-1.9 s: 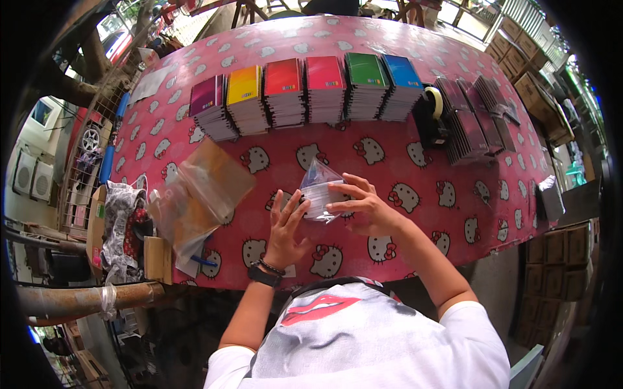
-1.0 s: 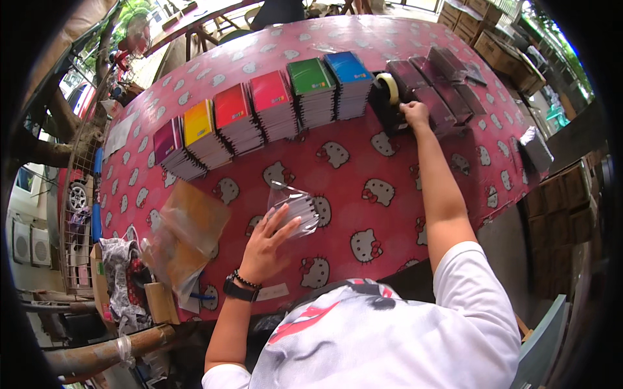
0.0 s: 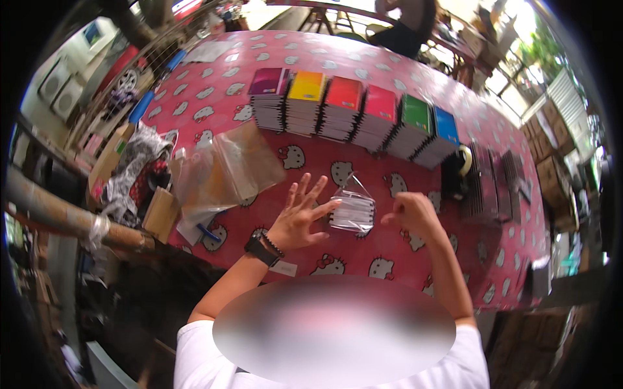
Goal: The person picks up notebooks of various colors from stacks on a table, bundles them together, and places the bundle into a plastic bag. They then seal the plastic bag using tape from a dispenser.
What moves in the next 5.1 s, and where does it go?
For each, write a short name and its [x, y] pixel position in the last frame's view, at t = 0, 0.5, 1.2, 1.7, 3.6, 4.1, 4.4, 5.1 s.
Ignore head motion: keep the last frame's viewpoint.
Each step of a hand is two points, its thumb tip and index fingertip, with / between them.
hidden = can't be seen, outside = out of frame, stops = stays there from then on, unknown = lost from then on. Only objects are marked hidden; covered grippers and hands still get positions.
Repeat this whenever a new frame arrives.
plastic-wrapped notebook bundle: [351, 211] [355, 205] [351, 212] [350, 212] [355, 216] [349, 217] [352, 217] [368, 210]
left hand: [326, 236]/[343, 203] [357, 227]/[343, 179] [354, 211]/[353, 207] [349, 223]/[350, 205] [351, 251]/[357, 213] [350, 251]/[355, 213] [351, 252]/[355, 212] [364, 227]/[372, 176]
right hand: [379, 223]/[391, 211] [367, 197]/[364, 193] [354, 211]/[364, 206] [352, 226]/[356, 207] [465, 181]/[464, 186] [438, 185]/[436, 186] [350, 202]/[358, 194] [392, 226]/[392, 221]

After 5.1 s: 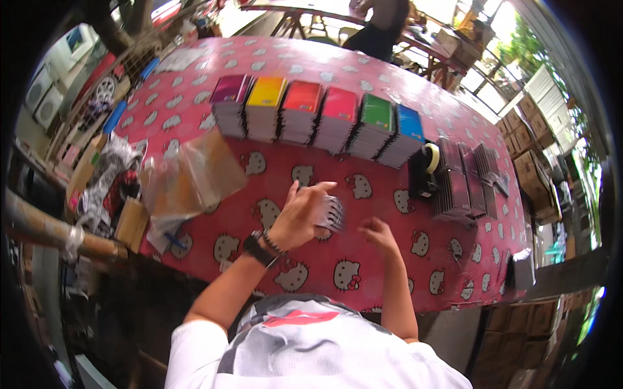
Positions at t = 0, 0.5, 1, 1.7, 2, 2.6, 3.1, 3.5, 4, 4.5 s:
plastic-wrapped notebook bundle: [325, 213] [322, 222] [323, 223] [317, 221] [320, 221] [319, 222] [318, 222] [318, 220] [318, 222] [315, 229]
left hand: [324, 230]/[327, 178] [319, 225]/[307, 177] [314, 231]/[321, 224] [288, 250]/[317, 233] [289, 250]/[321, 234] [289, 248]/[318, 233] [294, 256]/[324, 233] [292, 260]/[325, 233] [310, 221]/[309, 199] [308, 244]/[318, 220]
right hand: [356, 228]/[357, 222] [337, 224]/[338, 200] [359, 237]/[355, 230] [335, 263]/[315, 243] [344, 217]/[337, 205] [430, 176]/[430, 182] [377, 198]/[376, 202] [319, 224]/[341, 221] [328, 207]/[325, 203] [320, 248]/[322, 227]

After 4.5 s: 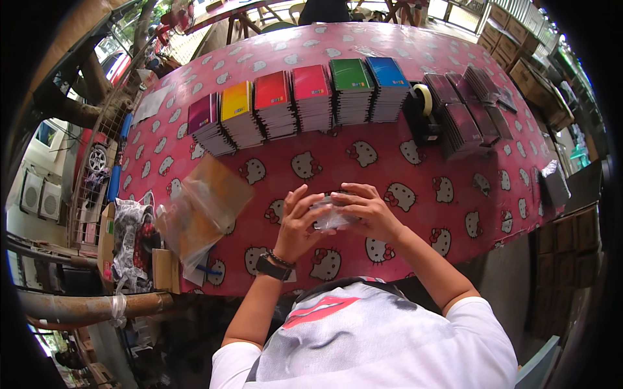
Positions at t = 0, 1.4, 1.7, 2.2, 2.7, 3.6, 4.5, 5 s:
plastic-wrapped notebook bundle: [331, 213] [333, 216] [331, 216] [333, 214] [335, 213] [469, 72] [445, 81] [429, 88]
clear plastic bag: hidden hidden hidden hidden hidden hidden [168, 233] [153, 235]
left hand: [330, 230]/[330, 204] [349, 250]/[340, 214] [347, 250]/[339, 215] [345, 249]/[342, 212] [340, 245]/[321, 198] [371, 199]/[366, 175] [236, 265]/[238, 261] [201, 249]/[189, 239]
right hand: [342, 230]/[336, 209] [435, 120]/[441, 120] [434, 118]/[438, 124] [358, 179]/[359, 180] [345, 206]/[358, 203] [457, 93]/[471, 75] [209, 248]/[208, 242] [200, 223]/[203, 225]

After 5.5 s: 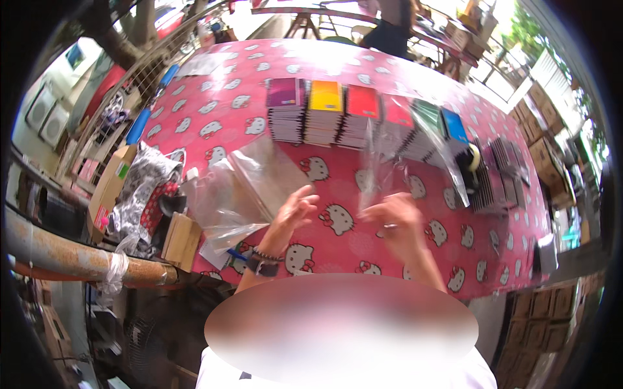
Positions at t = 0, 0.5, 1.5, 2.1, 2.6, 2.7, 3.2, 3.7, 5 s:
clear plastic bag: [409, 160] [372, 214] [376, 229] [367, 224] stops
purple spiral notebook: [284, 92] [284, 92] [284, 92] [291, 90] [343, 190] [355, 207] [353, 214] hidden [346, 207]
yellow spiral notebook: [325, 96] [325, 96] [325, 96] [325, 96] [325, 96] [325, 96] [328, 94] [354, 211] [363, 217]
left hand: [311, 206]/[309, 189] [328, 228]/[325, 214] [366, 215]/[366, 207] [361, 215]/[362, 208] [335, 206]/[342, 197] [349, 218]/[352, 206] [348, 214]/[349, 209] [353, 217]/[349, 210] [354, 219]/[347, 215]
right hand: [378, 216]/[377, 213] [373, 249]/[374, 233] [407, 222]/[412, 209] [294, 108]/[294, 97] [355, 170]/[357, 168] [364, 184]/[367, 182] [326, 108]/[319, 93] [381, 224]/[386, 215] [373, 113]/[369, 106]

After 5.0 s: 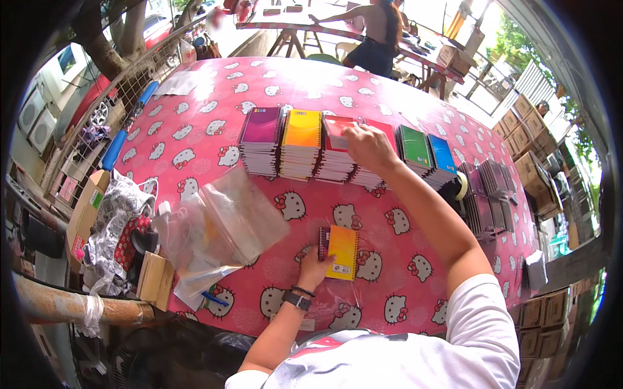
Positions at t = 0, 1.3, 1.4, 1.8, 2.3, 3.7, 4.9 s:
yellow spiral notebook: [342, 253] [338, 283] [338, 284] [339, 284] hidden hidden hidden
red spiral notebook: [340, 132] [347, 256] [349, 256] [350, 257] hidden hidden hidden
pink spiral notebook: [381, 134] [382, 139] [383, 141] [390, 132] [343, 258] [348, 258] [371, 257]
green spiral notebook: [414, 146] [414, 146] [414, 146] [414, 146] [414, 146] [416, 150] [350, 265]
left hand: [333, 255]/[325, 250] [339, 257]/[336, 249] [341, 256]/[337, 250] [340, 253]/[334, 247] [339, 254]/[335, 248] [338, 251]/[334, 246] [344, 260]/[340, 248]
right hand: [352, 144]/[348, 137] [393, 163]/[392, 155] [394, 161]/[392, 157] [407, 139]/[408, 134] [366, 218]/[372, 209] [424, 170]/[422, 161] [455, 157]/[463, 156]

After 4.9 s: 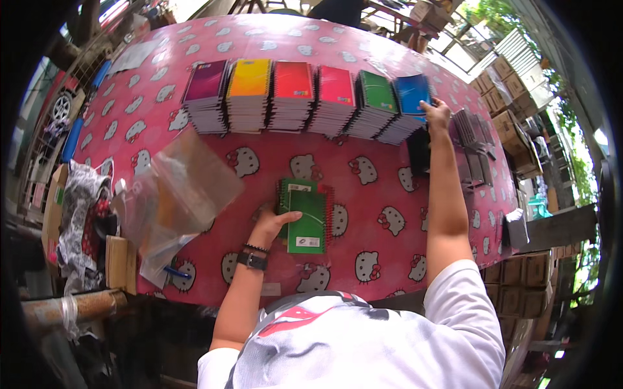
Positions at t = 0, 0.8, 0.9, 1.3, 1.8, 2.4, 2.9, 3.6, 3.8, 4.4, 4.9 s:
clear plastic bag: [310, 235] [310, 235] [310, 235] [310, 235] [310, 235] [323, 221] [322, 209] [309, 211] [301, 209] [295, 215] [299, 219]
blue spiral notebook: [413, 94] [310, 227] [310, 225] [303, 223] [300, 216] [305, 211] [306, 215] [312, 218] [301, 211] [294, 219] [298, 222]
left hand: [299, 215]/[295, 202] [309, 244]/[293, 199] [312, 241]/[294, 202] [307, 236]/[282, 204] [301, 204]/[289, 209] [287, 209]/[263, 196] [296, 204]/[263, 186] [298, 185]/[248, 161] [315, 221]/[263, 193] [276, 213]/[266, 200] [274, 213]/[267, 203]
right hand: [418, 100]/[427, 99] [324, 239]/[325, 189] [315, 242]/[315, 192] [308, 239]/[305, 198] [359, 203]/[363, 196] [344, 214]/[352, 204] [338, 213]/[345, 202] [323, 255]/[311, 244] [320, 247]/[313, 238] [301, 222]/[309, 204] [301, 232]/[310, 197]

